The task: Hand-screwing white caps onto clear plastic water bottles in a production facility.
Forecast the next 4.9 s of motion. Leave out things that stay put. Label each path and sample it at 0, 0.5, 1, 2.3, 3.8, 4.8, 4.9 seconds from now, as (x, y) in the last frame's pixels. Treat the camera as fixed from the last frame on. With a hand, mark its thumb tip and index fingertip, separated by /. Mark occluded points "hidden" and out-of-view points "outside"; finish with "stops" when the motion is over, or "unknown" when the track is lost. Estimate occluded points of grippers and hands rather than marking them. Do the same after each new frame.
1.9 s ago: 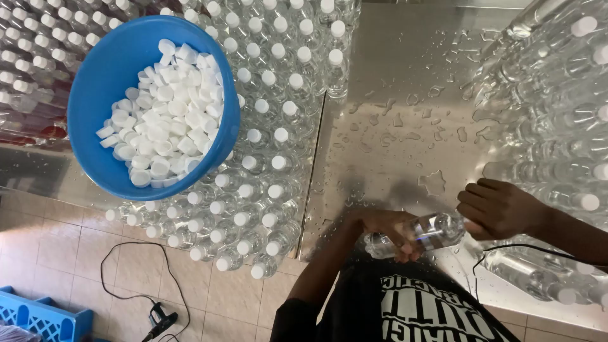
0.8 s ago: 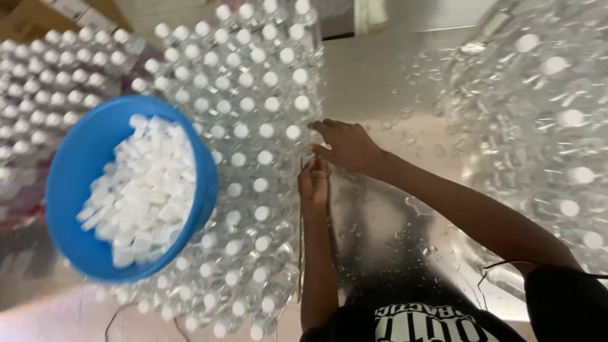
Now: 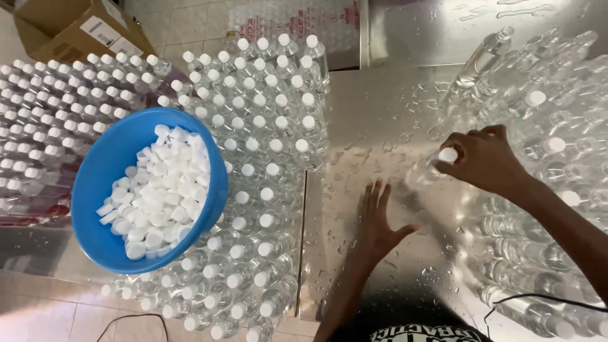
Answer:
clear water bottle with white cap: (427, 169) (400, 223) (413, 235) (352, 210) (304, 180) stops
clear water bottle with white cap: (516, 111) (516, 111) (516, 111) hidden (458, 214) (424, 246) (425, 248)
left hand: (415, 225)/(384, 181) (409, 240)/(395, 221) (419, 263)/(409, 231) (375, 222)/(345, 200) (456, 250)/(450, 211) (430, 280)/(418, 238) (429, 283)/(417, 242)
right hand: (439, 161)/(451, 145) (436, 190)/(431, 179) (434, 207)/(421, 195) (356, 197)/(365, 190) (474, 191)/(477, 163) (446, 215)/(442, 214) (445, 214)/(465, 222)

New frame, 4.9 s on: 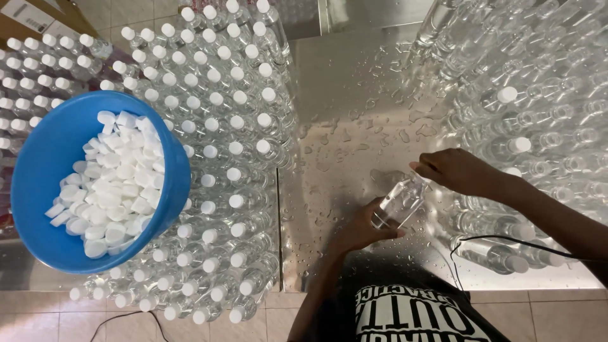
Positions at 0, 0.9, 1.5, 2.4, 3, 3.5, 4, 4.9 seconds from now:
clear water bottle with white cap: (399, 203) (413, 223) (284, 203) (273, 168) stops
clear water bottle with white cap: (488, 106) hidden hidden (498, 103) (377, 207) (362, 206) (375, 207) (360, 216)
left hand: (403, 235)/(391, 200) (404, 233)/(408, 207) (309, 203)/(289, 198) (332, 179)/(332, 168) (387, 215)/(377, 190) (373, 208)/(369, 197) (390, 230)/(380, 199) (372, 231)/(358, 199)
right hand: (416, 169)/(436, 176) (456, 202)/(467, 217) (278, 200)/(281, 184) (495, 97)/(517, 86) (400, 174)/(400, 160) (392, 174)/(386, 157) (394, 175)/(411, 178) (389, 183)/(389, 193)

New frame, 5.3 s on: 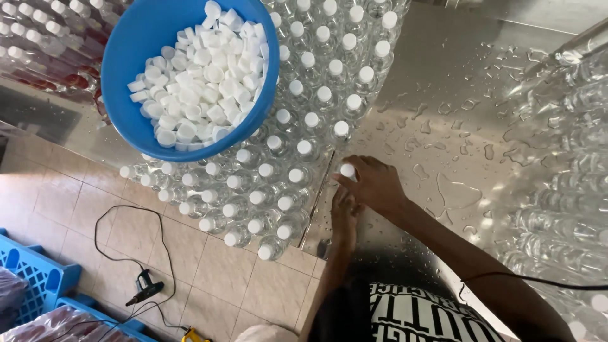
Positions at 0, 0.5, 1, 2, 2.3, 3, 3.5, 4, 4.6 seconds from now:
clear water bottle with white cap: (348, 182) (336, 146) stops
clear water bottle with white cap: (597, 207) (597, 207) (551, 173) (415, 230) (421, 231) (421, 253) (411, 269) (400, 224) (330, 177)
left hand: (349, 196)/(344, 185) (332, 184)/(338, 177) (393, 196)/(396, 183) (425, 241)/(420, 219) (431, 251)/(426, 213) (420, 281)/(434, 248) (412, 289)/(436, 272) (399, 226)/(415, 211) (337, 192)/(334, 176)
right hand: (336, 181)/(347, 168) (542, 195)/(556, 188) (563, 163)/(586, 158) (453, 214)/(448, 191) (460, 209)/(456, 199) (476, 233)/(482, 234) (460, 250)/(467, 243) (442, 203)/(454, 235) (323, 174)/(329, 155)

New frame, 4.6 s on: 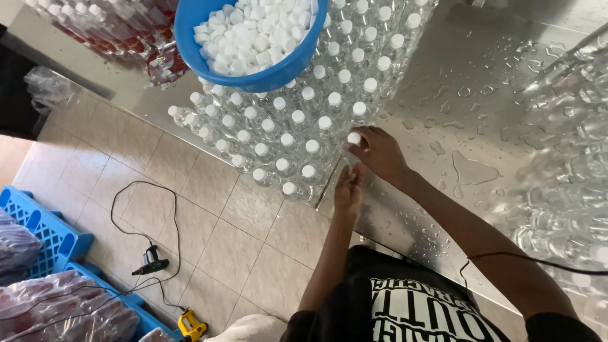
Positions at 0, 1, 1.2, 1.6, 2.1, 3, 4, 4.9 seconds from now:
clear water bottle with white cap: hidden (510, 205) (476, 213) (411, 210) (432, 222) (408, 232) (348, 171) (348, 171)
left hand: (355, 176)/(353, 162) (479, 236)/(466, 187) (475, 242)/(461, 189) (418, 216)/(411, 201) (436, 235)/(435, 208) (418, 258)/(418, 234) (351, 195)/(355, 188) (489, 265)/(488, 201)
right hand: (347, 146)/(354, 131) (523, 200)/(535, 188) (489, 212)/(489, 198) (471, 218)/(477, 204) (467, 198)/(453, 181) (447, 204)/(449, 220) (458, 196)/(466, 184) (511, 224)/(526, 216)

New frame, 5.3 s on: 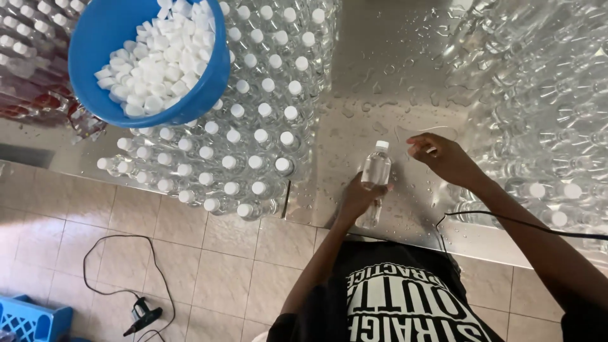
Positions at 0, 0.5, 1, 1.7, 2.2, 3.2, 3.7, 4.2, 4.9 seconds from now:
clear water bottle with white cap: (374, 182) (379, 189) (375, 205) (361, 229) (322, 204) (284, 198) stops
clear water bottle with white cap: hidden hidden hidden hidden hidden hidden (452, 182) (362, 188) (363, 207)
left hand: (387, 185)/(375, 172) (395, 204)/(382, 174) (386, 224)/(388, 185) (365, 247)/(383, 228) (342, 214)/(318, 189) (346, 201)/(348, 190) (434, 221)/(417, 170) (373, 194)/(363, 179) (380, 222)/(365, 186)
right hand: (414, 153)/(410, 142) (403, 156)/(395, 147) (421, 192)/(411, 170) (404, 192)/(412, 195) (332, 196)/(336, 187) (528, 178)/(548, 175) (451, 182)/(462, 170) (408, 168)/(411, 149) (392, 170)/(403, 176)

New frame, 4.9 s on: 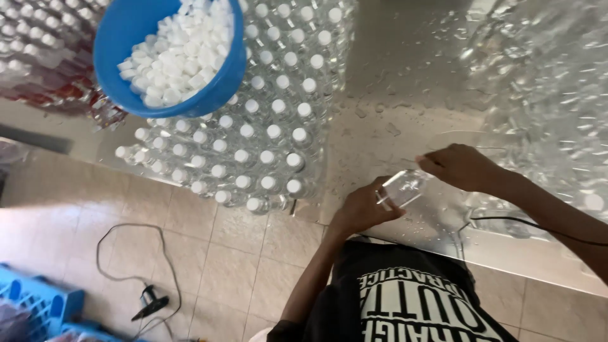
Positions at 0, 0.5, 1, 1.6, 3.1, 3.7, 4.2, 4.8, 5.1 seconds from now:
clear water bottle with white cap: (394, 194) (375, 235) (346, 213) (294, 207) (288, 202) (288, 202) (288, 202) (288, 202) hidden
clear water bottle with white cap: hidden hidden hidden hidden (397, 161) (424, 171) (412, 192) (412, 80) outside
left hand: (405, 213)/(390, 177) (378, 247)/(392, 234) (367, 229)/(349, 198) (309, 214)/(291, 208) (407, 177)/(403, 163) (425, 191)/(419, 158) (410, 204)/(429, 199) (417, 115)/(395, 78) (407, 131)/(386, 98)
right hand: (420, 162)/(429, 169) (426, 208)/(428, 215) (363, 206)/(368, 195) (311, 223)/(307, 201) (449, 137)/(442, 117) (461, 145)/(457, 137) (453, 156)/(458, 163) (421, 54)/(430, 61) outside

